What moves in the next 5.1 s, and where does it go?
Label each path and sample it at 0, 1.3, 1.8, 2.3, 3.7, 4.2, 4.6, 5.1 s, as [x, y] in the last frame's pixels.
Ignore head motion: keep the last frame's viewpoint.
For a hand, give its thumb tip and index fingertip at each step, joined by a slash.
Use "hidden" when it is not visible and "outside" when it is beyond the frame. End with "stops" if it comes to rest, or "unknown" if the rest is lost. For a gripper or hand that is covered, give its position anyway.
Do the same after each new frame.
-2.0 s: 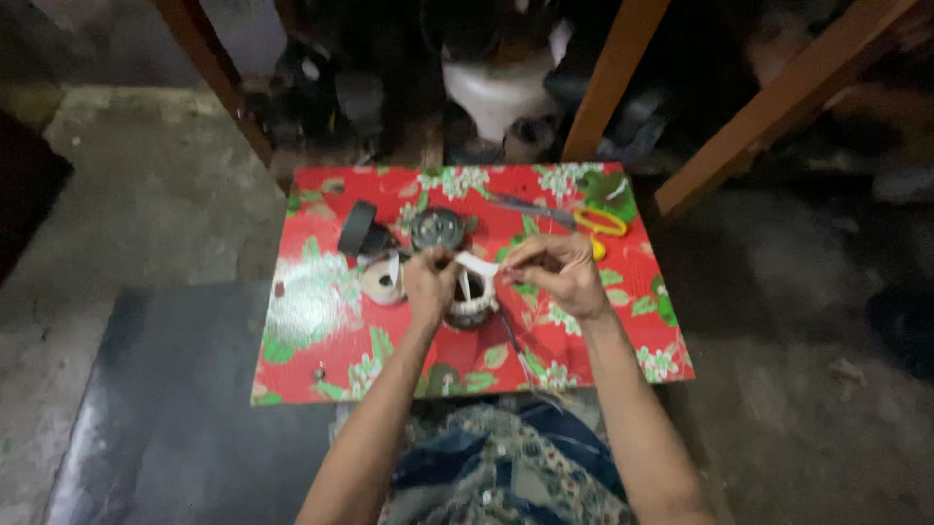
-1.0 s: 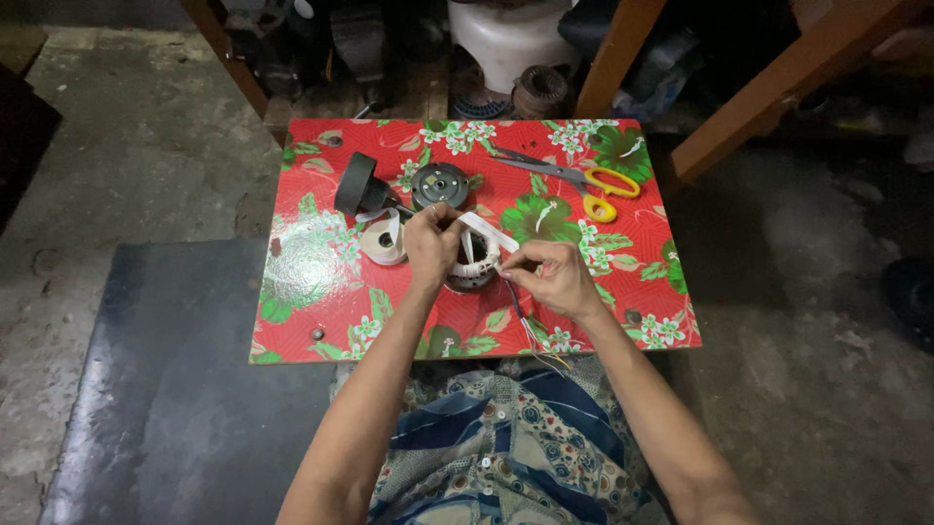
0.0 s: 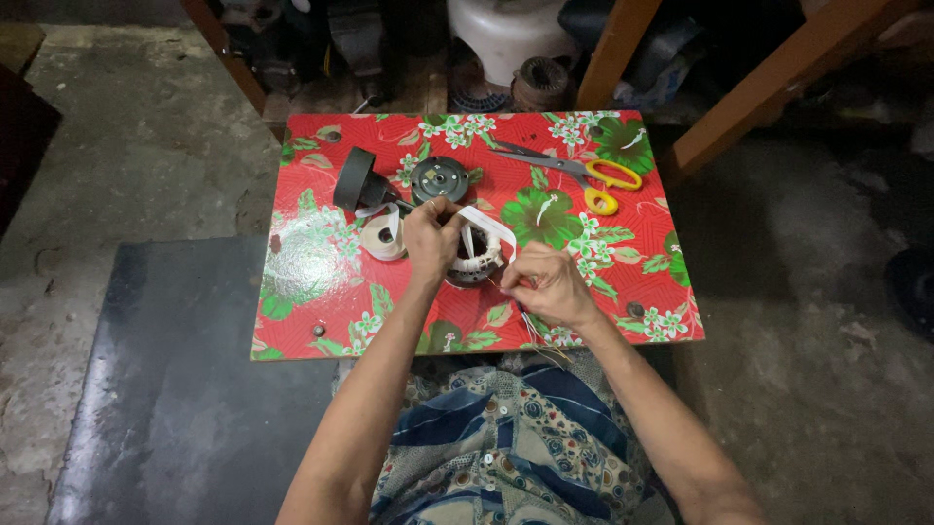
white cloth tape strip: [490, 226] [492, 225] [490, 225] [488, 222] [494, 234] [490, 246] [495, 268] [483, 261]
left hand: [463, 213]/[458, 212] [465, 214]/[460, 213] [465, 214]/[460, 213] [465, 211]/[459, 211] [480, 221]/[473, 212] [478, 245]/[476, 233] [483, 277]/[488, 265] [488, 286]/[493, 279]
right hand: [507, 288]/[508, 285] [507, 285]/[508, 280] [497, 275]/[494, 276] [500, 277]/[495, 275] [491, 217]/[481, 205] [481, 246]/[471, 221] [484, 257]/[482, 247] [468, 238]/[469, 225]

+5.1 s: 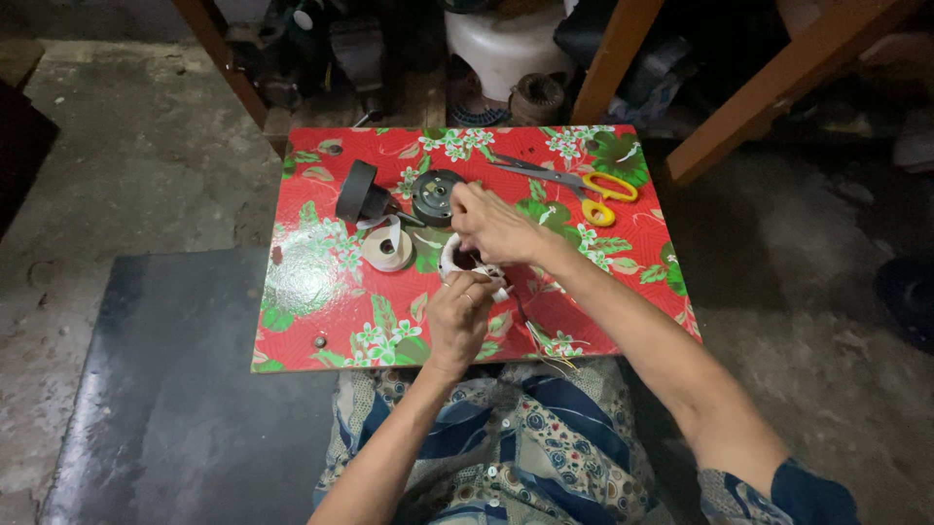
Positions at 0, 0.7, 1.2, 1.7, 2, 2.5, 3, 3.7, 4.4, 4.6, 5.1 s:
white cloth tape strip: [486, 270] [484, 233] [476, 244] [477, 247] [475, 241] [482, 232] [483, 211] [478, 212] [472, 232] [474, 235] [471, 215]
left hand: [492, 294]/[497, 287] [499, 310]/[503, 287] [498, 313]/[503, 286] [500, 311]/[505, 286] [500, 311]/[504, 286] [506, 316]/[507, 288] [512, 316]/[510, 293] [494, 260]/[489, 252] [461, 201]/[465, 209] [468, 200]/[472, 207] [462, 185]/[463, 189]
right hand: [471, 248]/[471, 235] [483, 188]/[497, 180] [493, 218]/[500, 211] [469, 238]/[478, 232] [470, 227]/[474, 224] [478, 202]/[485, 210] [476, 172]/[486, 181] [469, 184]/[477, 189] [487, 243]/[480, 228] [482, 249]/[468, 226] [471, 259]/[476, 233]

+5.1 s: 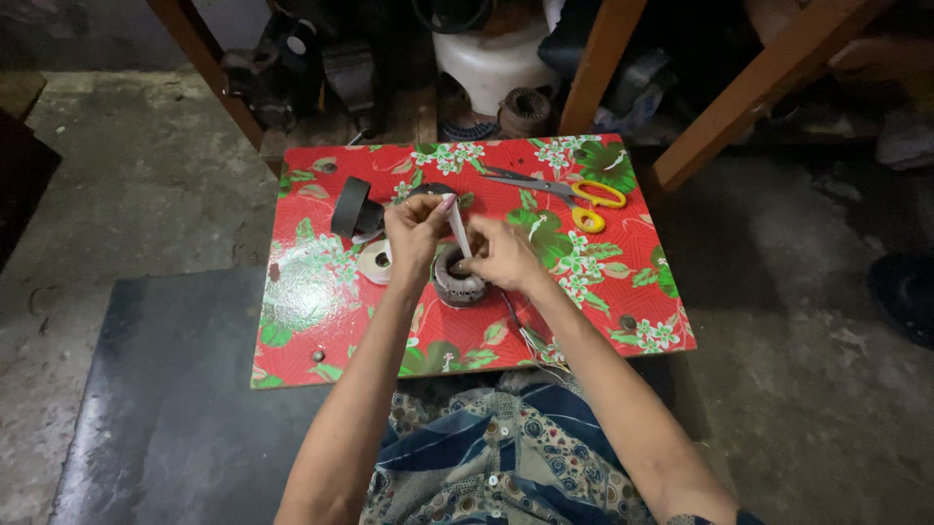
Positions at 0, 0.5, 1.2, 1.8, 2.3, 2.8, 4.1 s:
white cloth tape strip: [458, 227] [455, 225] [468, 253] [473, 251] [464, 240] [463, 244] [468, 232]
left hand: [448, 199]/[450, 203] [451, 213]/[445, 203] [473, 291]/[470, 274] [481, 290]/[478, 274] [492, 298]/[441, 230] [487, 284]/[451, 233] [475, 286]/[452, 235]
right hand: [460, 271]/[464, 245] [458, 260]/[455, 250] [460, 238]/[459, 241] [463, 230]/[463, 239] [457, 224]/[455, 232] [455, 223]/[456, 235] [466, 219]/[476, 229]

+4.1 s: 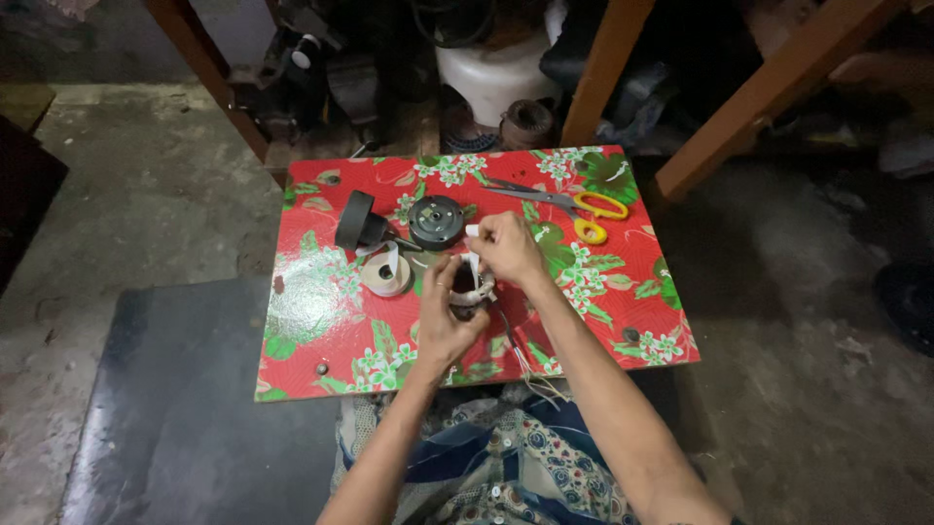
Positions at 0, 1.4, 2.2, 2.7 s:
left hand: [480, 310]/[457, 258] [461, 252]/[463, 253] stops
right hand: [471, 241]/[481, 250] [470, 276]/[479, 264] [471, 276]/[470, 269] [477, 287]/[474, 272]

